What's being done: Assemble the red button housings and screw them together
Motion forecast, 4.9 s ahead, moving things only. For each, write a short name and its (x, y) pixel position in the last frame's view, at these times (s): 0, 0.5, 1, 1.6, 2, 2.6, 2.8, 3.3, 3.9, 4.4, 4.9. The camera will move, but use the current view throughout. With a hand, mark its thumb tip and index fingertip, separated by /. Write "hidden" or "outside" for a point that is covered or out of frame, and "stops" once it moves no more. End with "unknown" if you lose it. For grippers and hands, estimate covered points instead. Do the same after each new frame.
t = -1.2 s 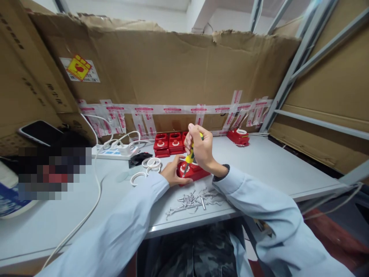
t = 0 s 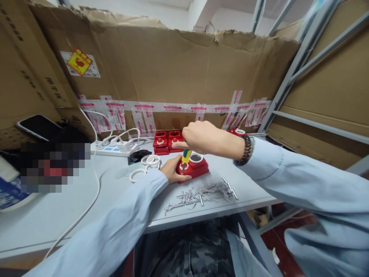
green and yellow screwdriver: (186, 156) (183, 157) (184, 155) (183, 154) (185, 153) (185, 154) (185, 154) (186, 152) (185, 148) (185, 147) (213, 135)
left hand: (191, 177)/(186, 163) (190, 177)/(188, 159) (190, 177)/(188, 161) (190, 177)/(187, 160) (190, 177)/(187, 161) (190, 177)/(188, 159) (190, 177)/(188, 159) (190, 177)/(188, 159) (187, 172)/(184, 157) (185, 171)/(180, 171) (193, 198)/(188, 195)
right hand: (178, 143)/(189, 142) (176, 146)/(172, 140) (182, 152)/(176, 145) (179, 152)/(177, 149) (179, 145)/(176, 133) (183, 148)/(178, 140) (183, 152)/(174, 138) (185, 144)/(177, 136) (187, 149)/(177, 131) (182, 144)/(175, 130) (211, 122)/(215, 112)

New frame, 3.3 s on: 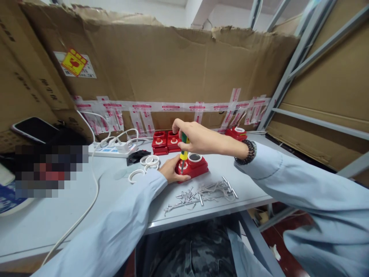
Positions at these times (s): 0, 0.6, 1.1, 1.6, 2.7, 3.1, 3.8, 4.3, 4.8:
green and yellow screwdriver: (184, 152) (184, 147) (183, 147) (211, 134) (183, 141) (184, 141) (173, 145) (176, 144) (177, 144)
left hand: (190, 177)/(187, 159) (186, 172)/(183, 157) (184, 170)/(180, 171) (192, 198)/(188, 195) (185, 177)/(178, 168) stops
right hand: (183, 144)/(175, 135) (185, 148)/(175, 131) (181, 143)/(173, 130) (210, 120)/(214, 110) (180, 132)/(181, 127) (180, 132)/(182, 127) (167, 138)/(166, 134) (172, 143)/(172, 134) (170, 135)/(175, 129)

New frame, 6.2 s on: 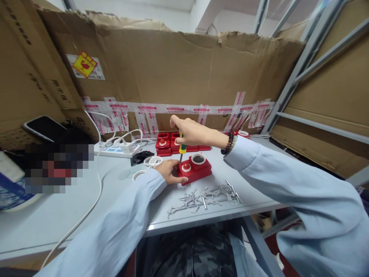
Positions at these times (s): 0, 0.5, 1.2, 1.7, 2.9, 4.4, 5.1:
green and yellow screwdriver: (183, 146) (181, 145) (181, 145) (179, 143) (178, 142) (218, 147) (207, 152)
red housing cover with button: (194, 165) (194, 166) (194, 166) (193, 165) (194, 166) (193, 166) (176, 144)
white plastic ring: (198, 158) (198, 159) (198, 159) (197, 158) (198, 158) (197, 158) (178, 135)
left hand: (187, 179)/(178, 171) (187, 179)/(178, 171) (186, 179)/(178, 171) (187, 178)/(178, 171) (182, 162)/(177, 163) (191, 177)/(187, 155) (173, 150)/(167, 139)
right hand: (179, 140)/(173, 130) (182, 144)/(174, 135) (181, 143)/(174, 132) (176, 141)/(177, 133) (175, 140)/(172, 129) (206, 150)/(206, 145) (195, 160)/(198, 149)

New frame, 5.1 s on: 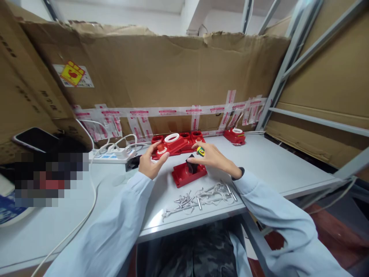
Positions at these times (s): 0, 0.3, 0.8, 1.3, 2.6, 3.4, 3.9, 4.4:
green and yellow screwdriver: (201, 152) (195, 157) (182, 147) (138, 149) (159, 150) (209, 146) (201, 153) (206, 157)
red housing cover with button: (170, 146) (170, 146) (138, 126) (111, 119) (127, 125) (184, 160) (187, 162) (182, 162)
white plastic ring: (172, 138) (171, 137) (135, 116) (105, 110) (123, 114) (188, 153) (192, 156) (192, 155)
black inner module: (192, 165) (191, 161) (175, 152) (132, 157) (140, 159) stops
left hand: (167, 153)/(161, 142) (167, 152)/(160, 141) (136, 134)/(128, 126) (111, 128)/(101, 123) (127, 134)/(114, 124) (181, 168)/(177, 156) (185, 172)/(179, 153) (191, 174)/(181, 146)
right hand: (189, 161)/(192, 150) (189, 168)/(187, 155) (177, 158)/(172, 149) (135, 162)/(134, 152) (145, 145)/(145, 145) (198, 151)/(197, 146) (188, 162)/(191, 150) (190, 164)/(192, 149)

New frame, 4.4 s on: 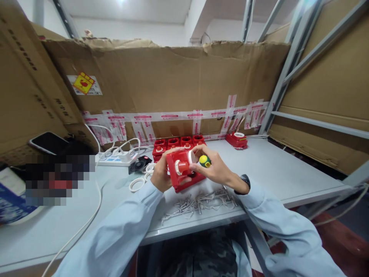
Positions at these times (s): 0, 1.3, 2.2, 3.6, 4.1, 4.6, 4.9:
green and yellow screwdriver: (205, 162) (199, 167) (201, 167) (206, 160) (205, 159) (213, 148) (213, 148)
red housing cover with button: (182, 166) (176, 169) (178, 170) (137, 163) (135, 164) (184, 162) (187, 171)
white plastic ring: (191, 159) (184, 168) (187, 170) (194, 158) (194, 158) (202, 146) (202, 147)
right hand: (189, 168)/(192, 153) (185, 180)/(184, 160) (189, 173)/(186, 167) (196, 166)/(192, 149) (194, 164)/(192, 150) (200, 152)/(203, 141) (200, 152)/(202, 142)

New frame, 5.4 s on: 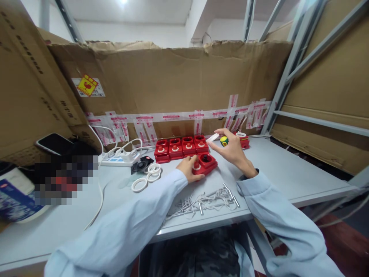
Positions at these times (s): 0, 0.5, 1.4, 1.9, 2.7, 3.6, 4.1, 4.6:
green and yellow screwdriver: (224, 141) (231, 138) (236, 140) (215, 146) (158, 167) (246, 143) (247, 156) (200, 160)
red housing cover with button: (203, 163) (217, 149) (214, 142) stops
red housing base plate: (205, 169) (218, 154) (215, 149) stops
white plastic ring: (213, 138) (223, 137) (225, 141) (205, 149) (151, 169) hidden hidden hidden
red button housing with white ring: (242, 140) (242, 140) (242, 140) (242, 140) (242, 140) (238, 143) (232, 158) (178, 175)
left hand: (204, 176)/(198, 162) (222, 160)/(211, 149) (216, 149)/(213, 145) (191, 125)/(190, 120) (145, 145)/(144, 141) (160, 160)/(160, 157) (164, 163)/(164, 159) (180, 186)/(182, 158)
right hand: (210, 142)/(214, 133) (220, 138)/(225, 134) (225, 137)/(227, 140) (205, 152)/(205, 145) (149, 175)/(152, 163) (237, 149)/(247, 141) (241, 168)/(239, 154) (195, 172)/(188, 155)

